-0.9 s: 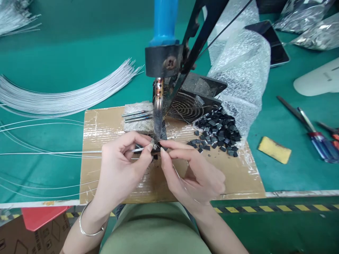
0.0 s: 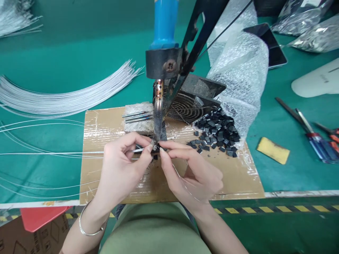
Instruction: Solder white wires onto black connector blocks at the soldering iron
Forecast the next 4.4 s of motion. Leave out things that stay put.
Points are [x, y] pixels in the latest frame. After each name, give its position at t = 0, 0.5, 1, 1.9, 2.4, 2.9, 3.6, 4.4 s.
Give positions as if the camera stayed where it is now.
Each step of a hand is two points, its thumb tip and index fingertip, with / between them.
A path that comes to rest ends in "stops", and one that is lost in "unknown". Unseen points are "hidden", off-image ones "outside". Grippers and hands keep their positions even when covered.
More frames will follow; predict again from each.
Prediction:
white wires with black connector: [77, 152] [77, 155] [77, 157] [71, 166] [77, 165] [77, 165] [74, 153] [76, 129]
thin silver solder wire: [181, 182] [197, 165] [195, 164] [180, 165] [186, 166] [166, 170] [171, 166] [175, 172]
left hand: [153, 147]/[154, 151] [142, 159]/[145, 154] [126, 163]/[126, 150] [108, 165]/[104, 153] [42, 178]/[37, 168] [47, 175]/[40, 161] [51, 182]/[45, 170] [138, 172]/[144, 170]
right hand: [163, 154]/[164, 157] [206, 152]/[185, 152] [200, 155]/[177, 158] [189, 162]/[172, 161] [204, 162]/[174, 164] [153, 170]/[146, 156] [154, 159]/[152, 160] [154, 163]/[149, 162]

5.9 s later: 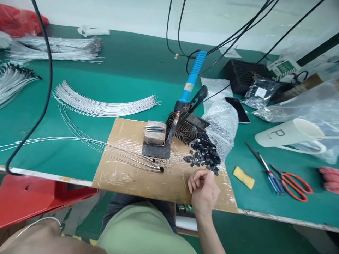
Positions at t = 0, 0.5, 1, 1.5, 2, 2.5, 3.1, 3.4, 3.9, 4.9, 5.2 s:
white wires with black connector: [98, 149] [98, 149] [98, 149] [98, 149] [103, 152] [102, 147] [101, 148] [101, 148] [101, 145] [99, 140] [95, 143]
white wires with black connector: [79, 139] [79, 139] [79, 139] [79, 139] [79, 139] [79, 139] [79, 139] [79, 139] [79, 139] [92, 134] [91, 137]
thin silver solder wire: [200, 181] [195, 181] [183, 192] [177, 186] [178, 184] [177, 183] [180, 187] [180, 187] [179, 188] [180, 191] [177, 188]
right hand: [209, 171]/[195, 181] [207, 173]/[190, 180] [165, 178]/[163, 173] [162, 172]/[160, 170] [159, 171]/[161, 178] [161, 168]/[164, 182] [166, 173]/[164, 160] [168, 173]/[161, 166] [163, 173]/[162, 187] [165, 171]/[164, 168] [165, 167]/[162, 164]

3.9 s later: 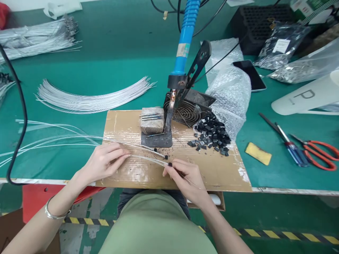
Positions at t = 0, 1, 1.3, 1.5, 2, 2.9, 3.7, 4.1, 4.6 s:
white wires with black connector: [98, 140] [95, 136] [91, 141] [93, 142] [90, 139] stops
white wires with black connector: [96, 144] [94, 139] [90, 143] [92, 144] [88, 141] stops
pair of white wires: hidden hidden hidden hidden [97, 105] [90, 100] [97, 146] [100, 149] [108, 142]
thin silver solder wire: [184, 178] [186, 180] [182, 177] [195, 169] [224, 163] [219, 161] [189, 178] [187, 176] [193, 180]
left hand: [126, 155]/[130, 156] [135, 150]/[136, 139] [145, 151]/[146, 150] [147, 153]/[150, 150] [120, 106]/[120, 103] [111, 91]/[112, 94] [125, 163]/[125, 168] [129, 163]/[131, 165] [137, 168]/[135, 172]
right hand: [165, 165]/[166, 179] [168, 161]/[166, 158] [167, 157]/[164, 154] [184, 158]/[176, 149] [243, 155]/[211, 153] [227, 152]/[205, 154] [183, 182]/[183, 159] [180, 180]/[181, 156] [176, 176]/[176, 178]

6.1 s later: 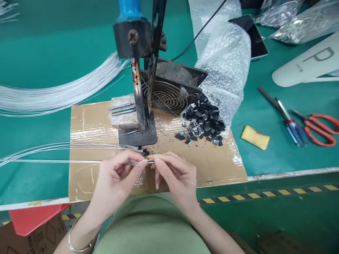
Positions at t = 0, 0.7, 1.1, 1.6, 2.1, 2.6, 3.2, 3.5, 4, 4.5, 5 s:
pair of white wires: [77, 162] [73, 164] [73, 168] [72, 167] [72, 166] [71, 164] [71, 166] [71, 165] [71, 166] [70, 172] [71, 174]

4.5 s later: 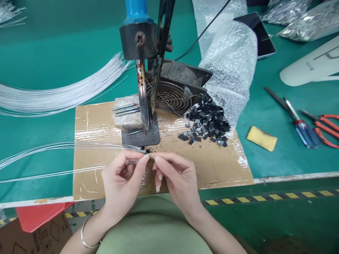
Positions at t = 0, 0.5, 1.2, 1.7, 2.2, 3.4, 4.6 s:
pair of white wires: [75, 171] [76, 173] [77, 165] [77, 166] [77, 170] [75, 169] [76, 164]
thin silver solder wire: [178, 171] [178, 171] [181, 167] [181, 169] [179, 171] [203, 162] [179, 169]
right hand: [157, 160]/[151, 157] [155, 161]/[153, 161] [158, 162]/[156, 165] [158, 161]/[155, 164] [161, 159]/[155, 157] [182, 141]/[179, 142] [155, 156]/[153, 159]

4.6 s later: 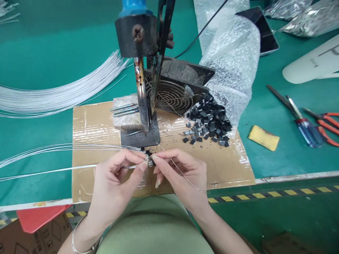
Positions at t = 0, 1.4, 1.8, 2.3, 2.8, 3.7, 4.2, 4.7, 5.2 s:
pair of white wires: [73, 168] [73, 153] [73, 150] [71, 148] [71, 147] [69, 148] stops
small black connector block: [151, 162] [149, 142] [149, 139] stops
left hand: [147, 163]/[147, 168] [144, 145]/[145, 148] [143, 141]/[143, 143] [141, 137]/[142, 140] stops
right hand: [155, 159]/[153, 161] [159, 155]/[164, 161] [157, 150]/[163, 157] [157, 147]/[162, 154] [157, 147]/[161, 154] [157, 147]/[162, 155] [155, 149]/[158, 155] stops

